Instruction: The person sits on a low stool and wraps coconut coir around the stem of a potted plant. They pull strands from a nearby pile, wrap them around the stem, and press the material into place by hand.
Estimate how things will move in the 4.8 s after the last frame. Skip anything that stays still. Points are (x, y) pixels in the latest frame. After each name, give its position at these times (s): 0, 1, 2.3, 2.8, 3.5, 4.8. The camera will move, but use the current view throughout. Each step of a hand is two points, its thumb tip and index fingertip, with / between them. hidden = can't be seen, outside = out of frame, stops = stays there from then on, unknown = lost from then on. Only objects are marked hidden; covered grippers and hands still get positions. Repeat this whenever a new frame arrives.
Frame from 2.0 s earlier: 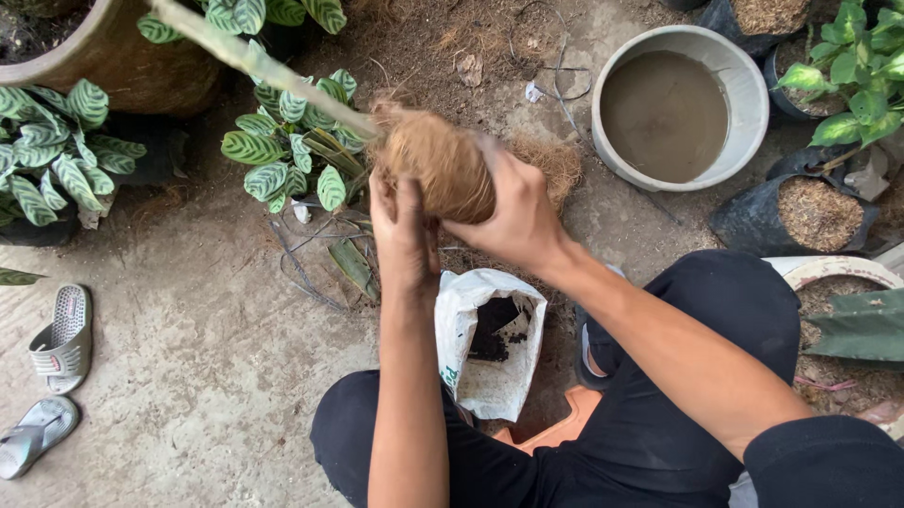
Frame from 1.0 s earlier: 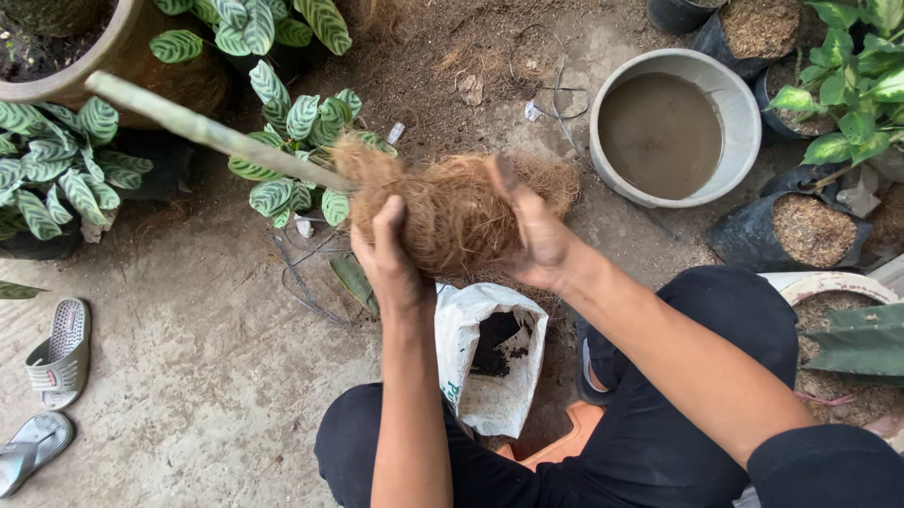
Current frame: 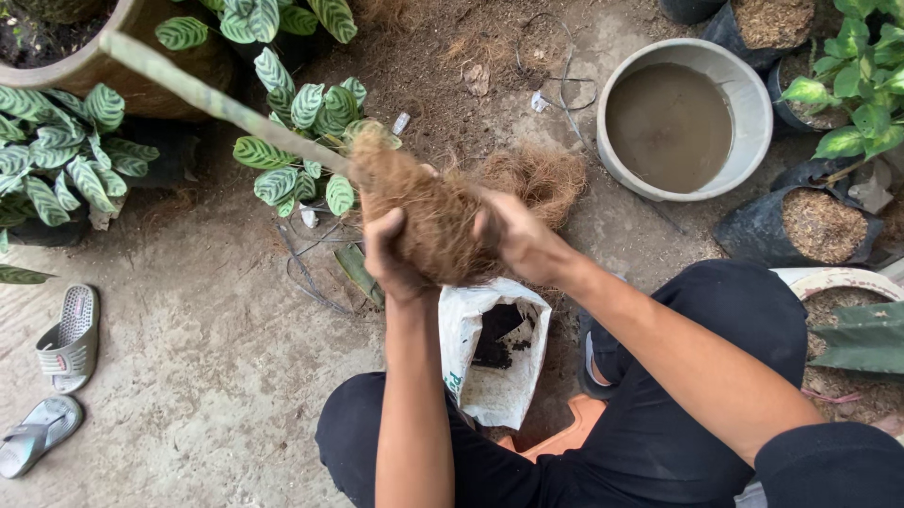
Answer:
snake plant with coir-wrapped base: (418, 214) (425, 232) (424, 212) (422, 211) (402, 216) (433, 236)
left hand: (392, 211)/(401, 161) (431, 206)/(406, 189) (471, 221)/(405, 172) (443, 201)/(388, 168) (406, 193)/(354, 177) (427, 221)/(422, 191)
right hand: (473, 229)/(451, 214) (453, 279)/(437, 239) (461, 277)/(430, 221) (447, 271)/(424, 215) (440, 279)/(435, 183) (467, 292)/(440, 253)

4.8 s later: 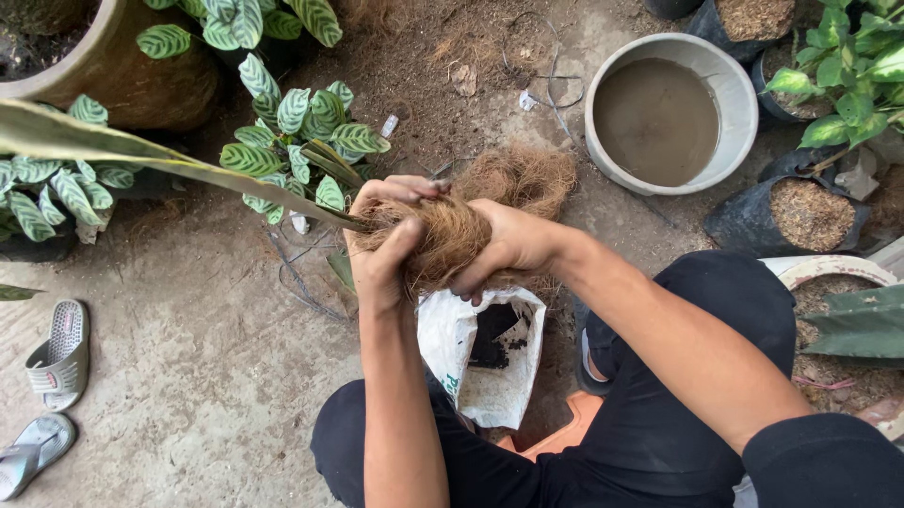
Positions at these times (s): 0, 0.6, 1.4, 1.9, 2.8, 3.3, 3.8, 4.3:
snake plant with coir-wrapped base: (421, 236) (403, 238) (391, 237) (399, 233) (419, 219) (432, 231) (425, 225) (409, 209)
left hand: (414, 220)/(408, 191) (364, 200)/(369, 202) (350, 200)/(357, 200) (364, 204)/(370, 201) (390, 204)/(381, 184) (418, 232)/(415, 156) (415, 204)/(404, 178) (356, 205)/(351, 191)
right hand: (458, 291)/(430, 253) (435, 251)/(419, 193) (427, 254)/(391, 216) (416, 236)/(421, 215) (436, 189)/(425, 200) (454, 168)/(425, 172) (455, 158)/(447, 160) (512, 140)/(456, 155)

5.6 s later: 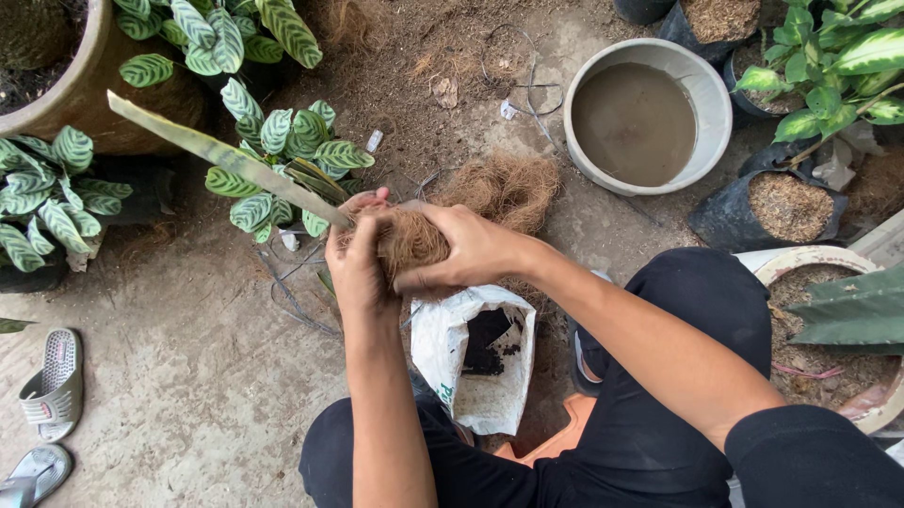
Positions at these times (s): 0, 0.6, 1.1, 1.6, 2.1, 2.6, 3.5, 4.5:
snake plant with coir-wrapped base: (397, 240) (392, 216) (401, 225) (390, 217) (393, 232) (389, 229) (395, 237) (408, 183)
left hand: (372, 209)/(366, 191) (402, 204)/(386, 187) (421, 214)/(396, 198) (421, 204)/(379, 193) (411, 213)/(386, 207) (402, 211)/(357, 211) (399, 222)/(372, 198) (341, 223)/(398, 182)
right hand: (407, 292)/(394, 219) (429, 183)/(410, 187) (431, 168)/(415, 185) (427, 177)/(410, 184) (418, 188)/(420, 198) (418, 189)/(416, 223) (430, 230)/(407, 233) (413, 225)/(403, 162)

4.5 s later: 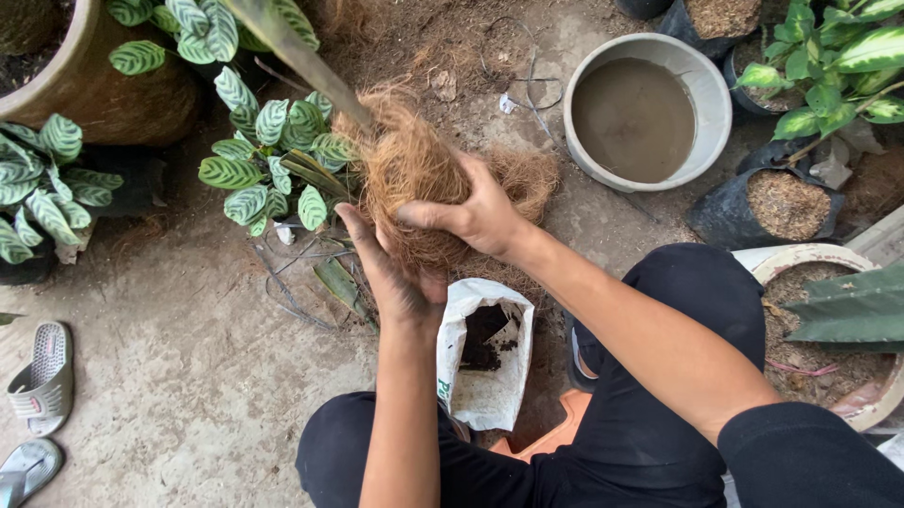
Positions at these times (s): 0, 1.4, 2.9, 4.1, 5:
snake plant with coir-wrapped base: (407, 176) (401, 184) (361, 216) (338, 222) (333, 216)
clump of brown coconut coir: hidden hidden (468, 174) (425, 217) (419, 230)
left hand: (339, 216)/(397, 176) (373, 197)/(339, 172) (365, 211)/(339, 193) (381, 237)/(317, 204) (368, 237)/(335, 207)
right hand: (412, 219)/(402, 155) (414, 184)/(435, 152) (468, 167)/(462, 149) (439, 287)/(418, 244) (444, 279)/(445, 261)

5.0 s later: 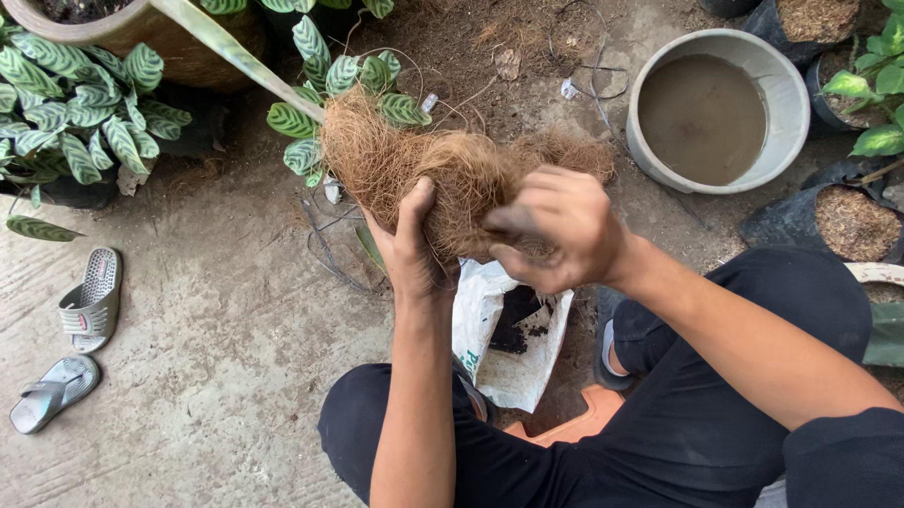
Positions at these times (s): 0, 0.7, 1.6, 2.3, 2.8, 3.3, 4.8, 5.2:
snake plant with coir-wrapped base: (388, 164) (398, 162) (381, 163) (410, 154) (414, 158) (404, 159) (440, 156) (452, 231)
clump of brown coconut coir: (473, 186) (480, 145) (469, 167) (517, 145) (492, 186) (481, 173) (512, 175) hidden
left hand: (422, 188)/(389, 156) (453, 183)/(379, 153) (421, 174)/(377, 151) (478, 189)/(389, 153) (450, 186)/(388, 161) (448, 180)/(392, 155) (437, 189)/(424, 146) (437, 225)/(392, 109)
right hand: (491, 239)/(493, 222) (490, 192)/(502, 135) (507, 202)/(503, 182) (514, 166)/(495, 149) (493, 247)/(492, 184) (506, 247)/(492, 171) (501, 243)/(482, 166) (537, 254)/(477, 223)

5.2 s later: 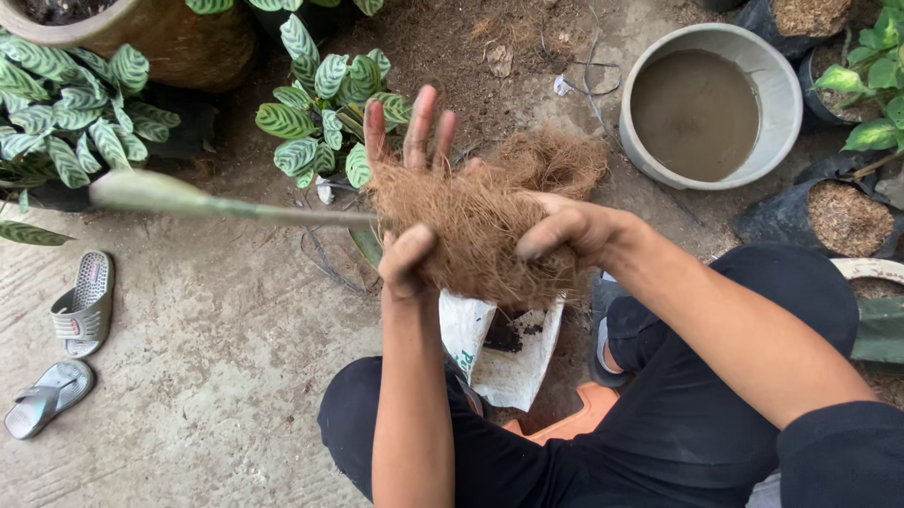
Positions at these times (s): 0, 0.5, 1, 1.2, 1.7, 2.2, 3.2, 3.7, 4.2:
snake plant with coir-wrapped base: (445, 229) (434, 198) (408, 192) (404, 192) (389, 182) (425, 188) (441, 213) (431, 208) (427, 207)
left hand: (429, 222)/(381, 106) (471, 205)/(441, 160) (418, 175)/(397, 161) (411, 171)/(389, 159) (398, 174)/(371, 155) (454, 206)/(414, 144) (485, 223)/(453, 172) (449, 180)/(416, 164) (440, 177)/(419, 167)
right hand: (531, 250)/(471, 220) (498, 229)/(462, 174) (516, 196)/(512, 158) (521, 151)/(521, 140) (459, 240)/(447, 207) (527, 173)/(549, 110) (498, 269)/(459, 215) (462, 266)/(468, 162) (464, 255)/(468, 156)

